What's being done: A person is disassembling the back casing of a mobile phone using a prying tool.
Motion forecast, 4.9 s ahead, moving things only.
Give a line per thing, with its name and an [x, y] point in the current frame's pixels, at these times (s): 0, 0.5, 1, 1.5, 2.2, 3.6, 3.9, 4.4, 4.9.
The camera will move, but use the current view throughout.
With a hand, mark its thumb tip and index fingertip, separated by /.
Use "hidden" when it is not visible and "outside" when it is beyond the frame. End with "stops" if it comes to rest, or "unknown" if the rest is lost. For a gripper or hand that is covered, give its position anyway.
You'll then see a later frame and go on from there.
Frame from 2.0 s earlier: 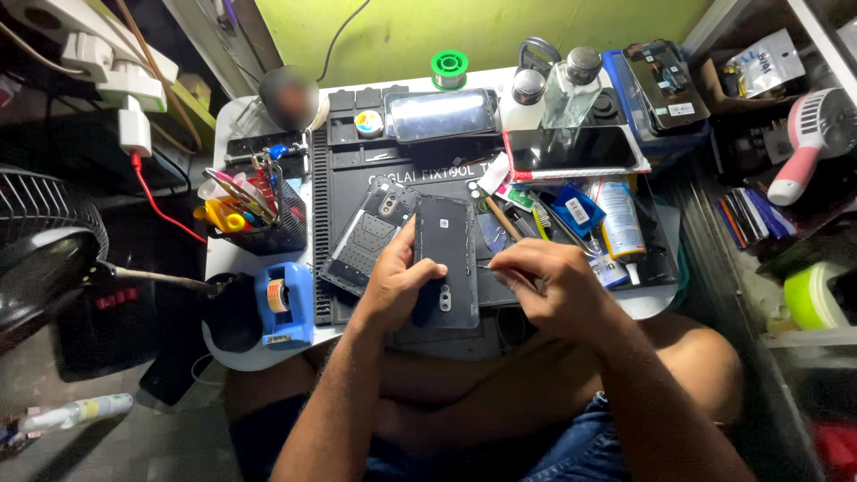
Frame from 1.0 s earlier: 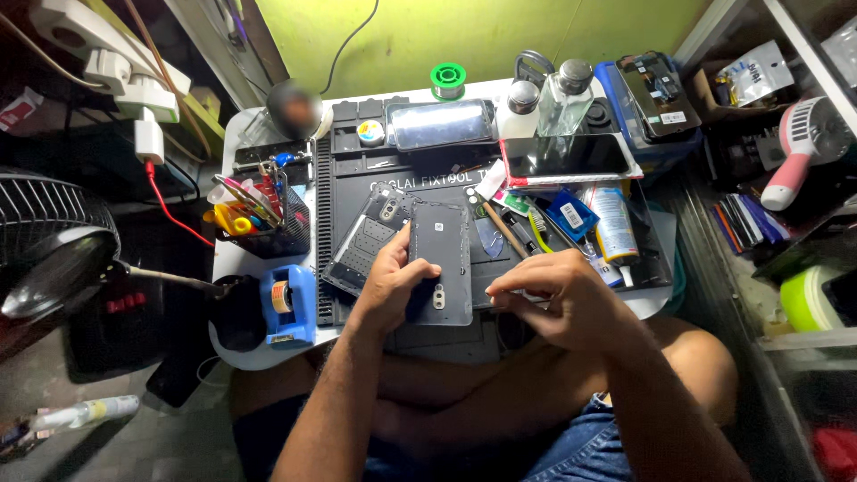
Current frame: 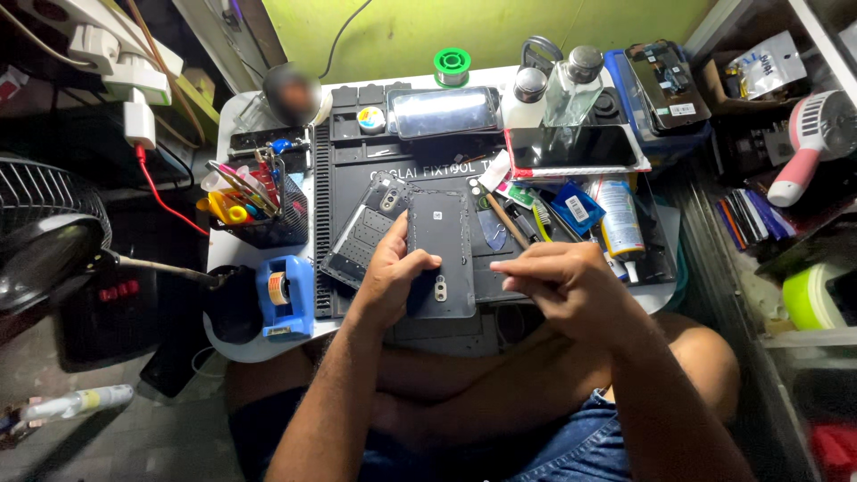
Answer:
black phone back cover: [441, 253] [432, 245] [449, 272] [451, 277] [455, 280] [449, 282] [446, 274] [442, 272] [447, 279]
left hand: [441, 257]/[435, 199] [434, 252]/[408, 195] [446, 262]/[455, 221] [455, 283]/[459, 237] [459, 287]/[465, 239] [450, 286]/[460, 236] [456, 279]/[462, 233] [459, 276]/[460, 231] [452, 287]/[462, 234]
right hand: [505, 282]/[492, 273] [492, 272]/[484, 252] [489, 265]/[484, 271] [485, 269]/[489, 278] [488, 271]/[487, 280] [481, 266]/[484, 281] [489, 254]/[490, 267] [495, 287]/[498, 299] [478, 268]/[484, 270]

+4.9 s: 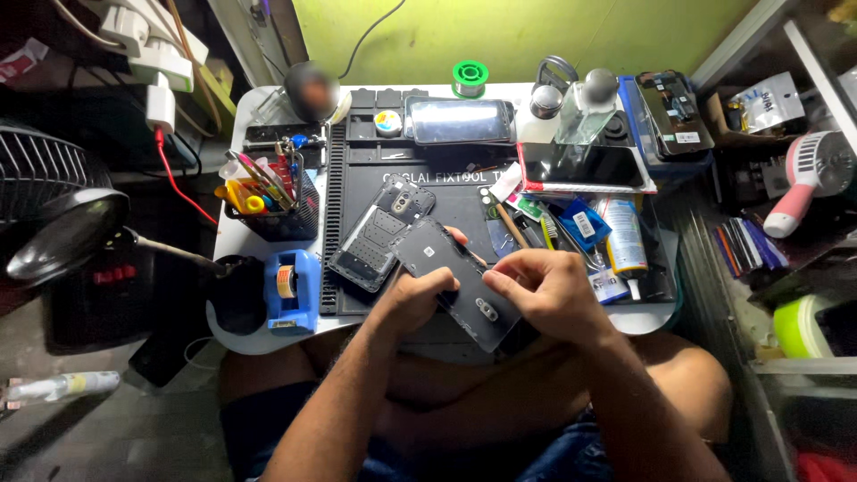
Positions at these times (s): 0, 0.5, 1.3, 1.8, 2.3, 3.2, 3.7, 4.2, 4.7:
left hand: [464, 292]/[476, 241] [461, 297]/[472, 246] [456, 288]/[466, 239] [456, 280]/[464, 238] [465, 287]/[473, 250] [464, 274]/[471, 263] [465, 296]/[468, 243] [470, 299]/[475, 247] [472, 295]/[474, 248]
right hand: [489, 276]/[494, 278] [490, 288]/[496, 294] [490, 274]/[494, 286] [494, 260]/[505, 278] [521, 265]/[532, 299] [514, 336]/[529, 332] [490, 275]/[498, 289] [495, 278]/[498, 290] [502, 281]/[503, 289]

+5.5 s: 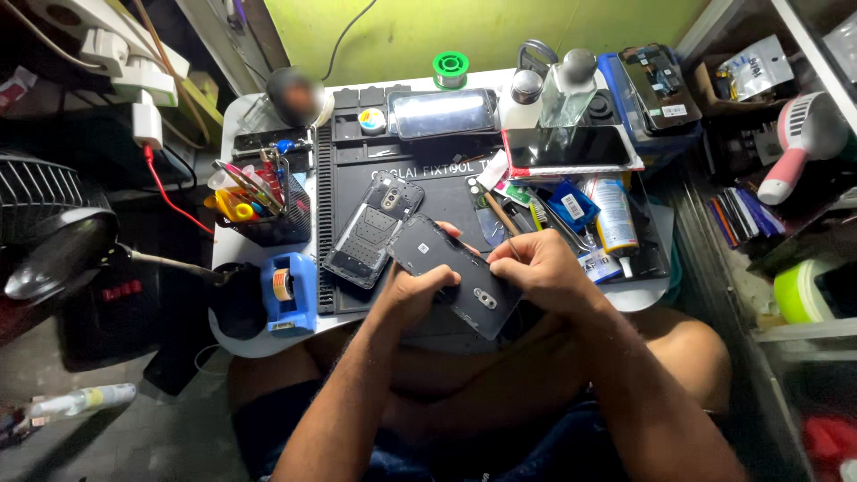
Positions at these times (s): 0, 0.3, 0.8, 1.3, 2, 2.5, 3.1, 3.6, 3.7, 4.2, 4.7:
right hand: [490, 267]/[486, 272] [481, 263]/[486, 275] [482, 269]/[478, 277] [476, 263]/[486, 278] [477, 264]/[485, 277] [473, 255]/[486, 275] [480, 260]/[491, 276] [489, 271]/[487, 283] [488, 269]/[488, 280] [472, 260]/[495, 284] [483, 262]/[484, 274]

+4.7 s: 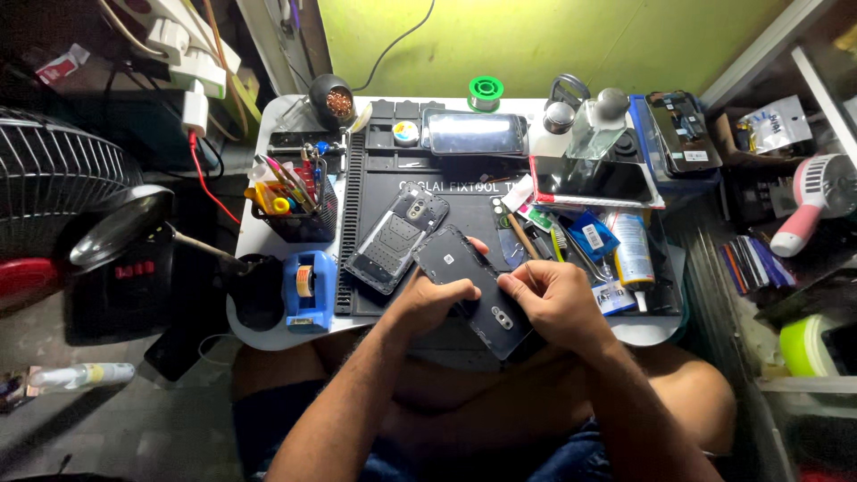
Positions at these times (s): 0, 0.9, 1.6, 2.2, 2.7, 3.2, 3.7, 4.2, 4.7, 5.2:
right hand: [506, 280]/[506, 292] [507, 291]/[502, 303] [503, 274]/[511, 298] [510, 286]/[514, 303] [510, 283]/[519, 298] [528, 272]/[530, 285] [503, 281]/[508, 293] [510, 281]/[506, 294] [505, 279]/[507, 295] [500, 274]/[512, 296]

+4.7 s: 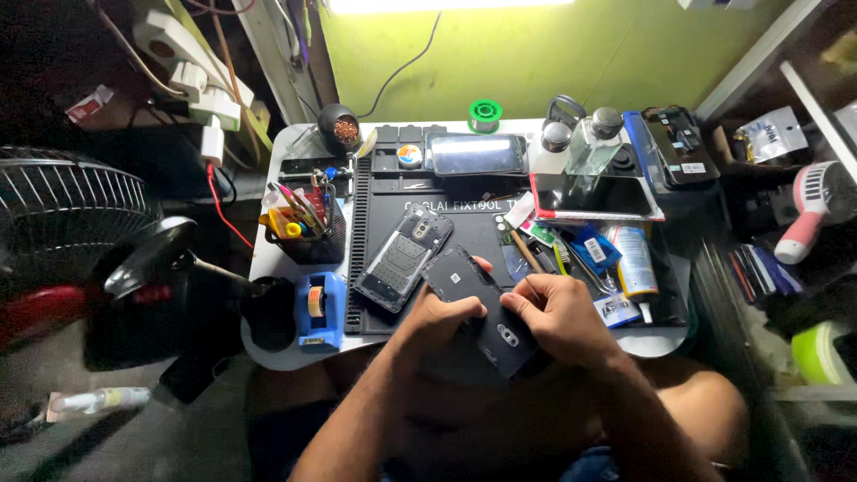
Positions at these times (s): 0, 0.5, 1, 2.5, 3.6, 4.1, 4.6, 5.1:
left hand: [481, 310]/[488, 267] [490, 313]/[495, 269] [491, 296]/[493, 271] [487, 303]/[490, 262] stops
right hand: [509, 294]/[512, 310] [503, 290]/[516, 311] [510, 305]/[514, 308] [523, 298]/[518, 287] [517, 298]/[511, 294] stops

